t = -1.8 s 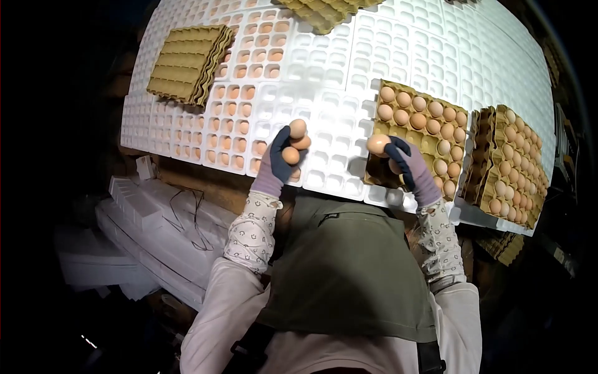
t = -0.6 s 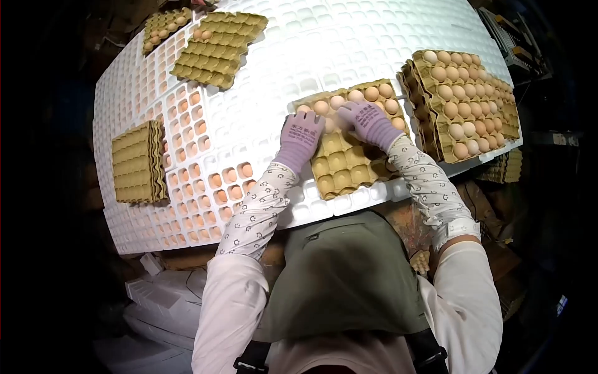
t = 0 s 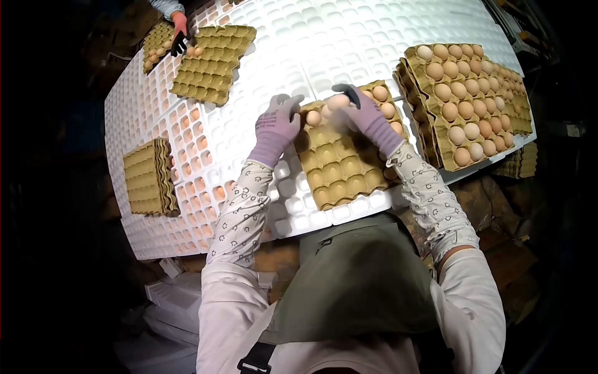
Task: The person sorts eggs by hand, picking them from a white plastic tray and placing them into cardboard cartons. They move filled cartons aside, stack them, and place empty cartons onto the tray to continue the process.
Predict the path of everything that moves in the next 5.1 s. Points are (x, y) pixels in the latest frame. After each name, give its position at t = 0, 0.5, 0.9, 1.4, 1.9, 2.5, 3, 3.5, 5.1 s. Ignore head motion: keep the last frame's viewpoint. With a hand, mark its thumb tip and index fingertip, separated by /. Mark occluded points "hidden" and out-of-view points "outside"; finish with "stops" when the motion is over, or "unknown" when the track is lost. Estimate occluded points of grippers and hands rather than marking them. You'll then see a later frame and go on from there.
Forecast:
handful of brown eggs: (297, 110) (252, 167) (207, 177) hidden hidden hidden hidden hidden hidden
handful of brown eggs: (336, 105) (319, 122) (235, 170) hidden hidden hidden hidden hidden hidden
handful of brown eggs: hidden hidden hidden hidden (386, 155) (369, 126) (341, 142) (306, 126) (305, 127)
handful of brown eggs: hidden hidden hidden hidden hidden (403, 142) (394, 124) (362, 146) (375, 139)
left hand: (307, 118)/(300, 105) (238, 161)/(250, 154) (214, 179)/(209, 167) (233, 142)/(219, 127) (397, 183)/(397, 164) (378, 136)/(376, 121) (353, 147)/(342, 126) (308, 119)/(312, 110) (312, 123)/(309, 117)
right hand: (336, 112)/(332, 98) (317, 115)/(312, 117) (235, 171)/(231, 158) (242, 149)/(243, 124) (412, 177)/(407, 167) (404, 150)/(401, 142) (397, 129)/(397, 124) (365, 140)/(363, 141) (392, 125)/(371, 121)

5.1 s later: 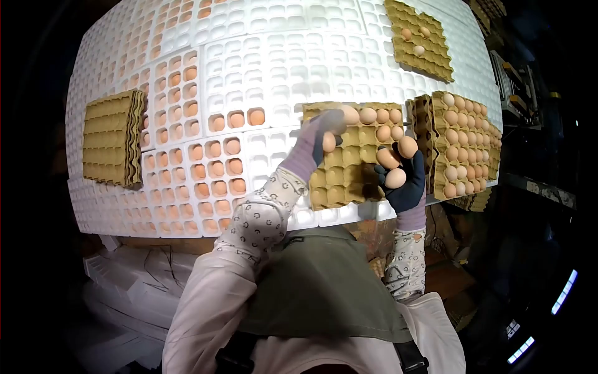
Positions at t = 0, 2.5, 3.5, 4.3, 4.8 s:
cardboard egg tray: (352, 154) (352, 154) (352, 154) (356, 147) (117, 132)
handful of brown eggs: (368, 116) (405, 106) hidden hidden hidden
left hand: (347, 128)/(341, 120) (410, 112)/(399, 101) (209, 43)/(202, 26) (326, 183)/(306, 161) (83, 192)/(70, 179)
right hand: (416, 154)/(397, 144) (422, 160)/(409, 150) (230, 41)/(238, 26) (402, 160)/(409, 156) (358, 180)/(362, 163)

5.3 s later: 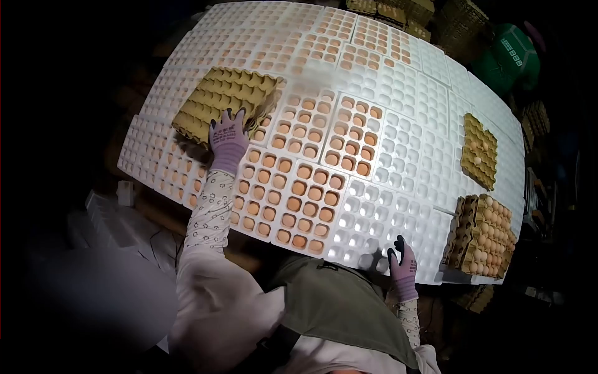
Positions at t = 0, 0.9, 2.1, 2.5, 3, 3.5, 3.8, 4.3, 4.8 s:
cardboard egg tray: (227, 103) (250, 113) (259, 127) stops
handful of brown eggs: hidden hidden (499, 240) (487, 234) (376, 217) (387, 170) hidden hidden hidden
handful of brown eggs: hidden hidden (491, 252) (497, 244) (491, 235) (406, 182) hidden hidden hidden
left hand: (244, 133)/(240, 112) (278, 144)/(263, 120) (495, 245)/(502, 235) (488, 237)/(482, 230) (378, 209)/(378, 209) (390, 165)/(391, 149) (407, 153)/(411, 135) (471, 208)/(476, 184) (494, 218)/(493, 209)
right hand: (390, 253)/(400, 236) (389, 277)/(398, 264) (485, 263)/(490, 255) (494, 252)/(498, 243) (490, 235)/(489, 227) (404, 186)/(409, 175) (408, 162)/(415, 150) (481, 257)/(494, 248) (515, 230)/(514, 222)

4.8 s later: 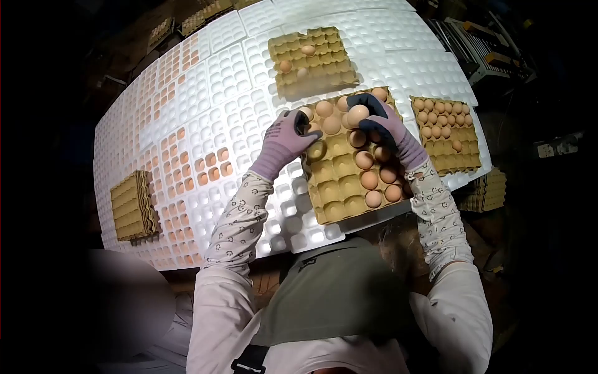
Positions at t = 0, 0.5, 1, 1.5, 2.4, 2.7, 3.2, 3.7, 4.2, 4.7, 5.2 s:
handful of brown eggs: (307, 120) (298, 115) (188, 152) hidden hidden hidden hidden hidden hidden hidden hidden
handful of brown eggs: (357, 116) (336, 93) (274, 98) (211, 118) hidden hidden hidden hidden hidden hidden hidden
handful of brown eggs: hidden hidden hidden hidden (366, 183) (368, 189) (393, 173) (296, 176) (196, 148) (200, 152) (200, 152)
brown egg: hidden hidden hidden hidden (402, 185) (398, 193) (423, 182) (408, 154) (236, 131) (211, 142) (214, 154)
left hand: (312, 131)/(303, 122) (306, 127)/(300, 113) (188, 140)/(188, 142) (190, 133)/(184, 121) (362, 215)/(369, 187) (375, 192)/(376, 177) (395, 177)/(399, 164) (293, 186)/(288, 169) (193, 149)/(189, 144) (181, 158)/(178, 148) (194, 197)/(183, 188)
right hand: (354, 120)/(348, 109) (338, 92)/(332, 85) (280, 102)/(276, 87) (208, 121)/(214, 111) (409, 190)/(416, 170) (404, 203)/(406, 186) (420, 189)/(432, 180) (414, 178)/(403, 157) (235, 138)/(236, 119) (213, 148)/(215, 139) (203, 210)/(200, 193)

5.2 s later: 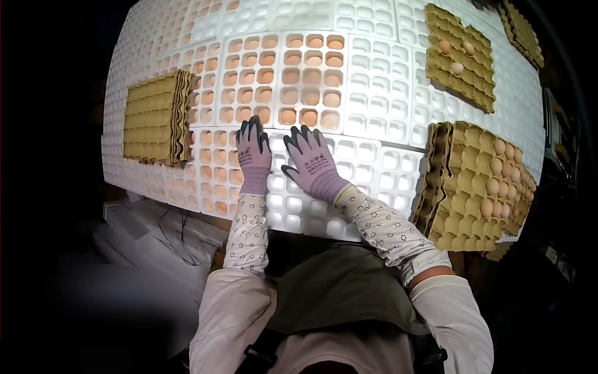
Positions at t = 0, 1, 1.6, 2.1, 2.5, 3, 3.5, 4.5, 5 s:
handful of brown eggs: hidden (506, 179) (513, 199) (271, 200) (251, 165) hidden hidden hidden hidden
handful of brown eggs: hidden (532, 226) (518, 192) (391, 251) (275, 166) hidden hidden hidden hidden
handful of brown eggs: hidden hidden hidden hidden hidden hidden (506, 169) (519, 159) (401, 220)
handful of brown eggs: hidden hidden hidden hidden hidden hidden (511, 171) (535, 168) (487, 210)
left hand: (266, 137)/(254, 119) (495, 205)/(504, 189) (513, 203)/(509, 189) (270, 202)/(262, 199) (260, 171)/(254, 150) (272, 182)/(260, 162) (496, 191)/(505, 167) (519, 166)/(519, 153) (404, 238)/(402, 196)
right hand: (285, 166)/(288, 140) (528, 229)/(532, 217) (513, 204)/(520, 189) (389, 263)/(392, 236) (273, 161)/(274, 145) (280, 197)/(279, 175) (504, 187)/(512, 171) (531, 170)/(536, 152) (482, 215)/(488, 190)

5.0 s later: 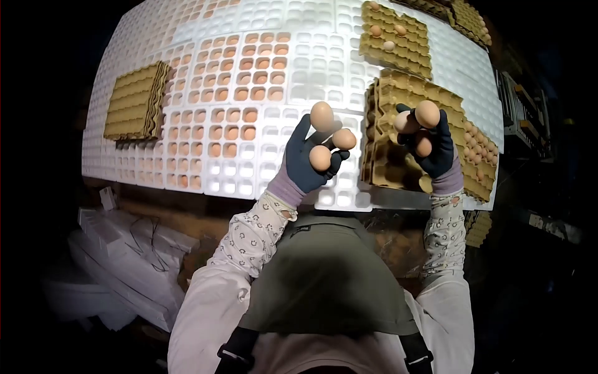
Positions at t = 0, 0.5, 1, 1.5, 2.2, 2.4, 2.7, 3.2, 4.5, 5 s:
cardboard egg tray: (416, 131) (416, 131) (416, 131) (427, 130) (117, 95) (118, 104) (118, 99) (126, 100) (149, 98) (149, 98)
handful of brown eggs: (328, 137) (220, 186) hidden hidden hidden hidden hidden hidden hidden hidden
handful of brown eggs: (420, 126) (241, 186) hidden hidden hidden hidden hidden hidden hidden hidden
handful of brown eggs: hidden hidden hidden hidden hidden hidden hidden hidden (406, 130) (369, 157)
handful of brown eggs: hidden hidden hidden hidden hidden hidden hidden hidden (416, 171) (423, 151)
left hand: (334, 154)/(324, 117) (219, 195)/(215, 181) (217, 160)/(207, 143) (333, 167)/(323, 129) (122, 123)/(126, 118) (148, 106)/(156, 104) (137, 110)/(132, 95) (152, 108)/(143, 101) (405, 155)/(409, 138) (387, 170)/(377, 147)
right hand: (415, 131)/(413, 108) (245, 196)/(238, 181) (225, 186)/(225, 161) (468, 169)/(475, 162) (193, 137)/(198, 101) (233, 163)/(236, 136) (287, 178)/(294, 156) (303, 202)/(307, 178) (420, 179)/(423, 164) (421, 166)/(425, 148)

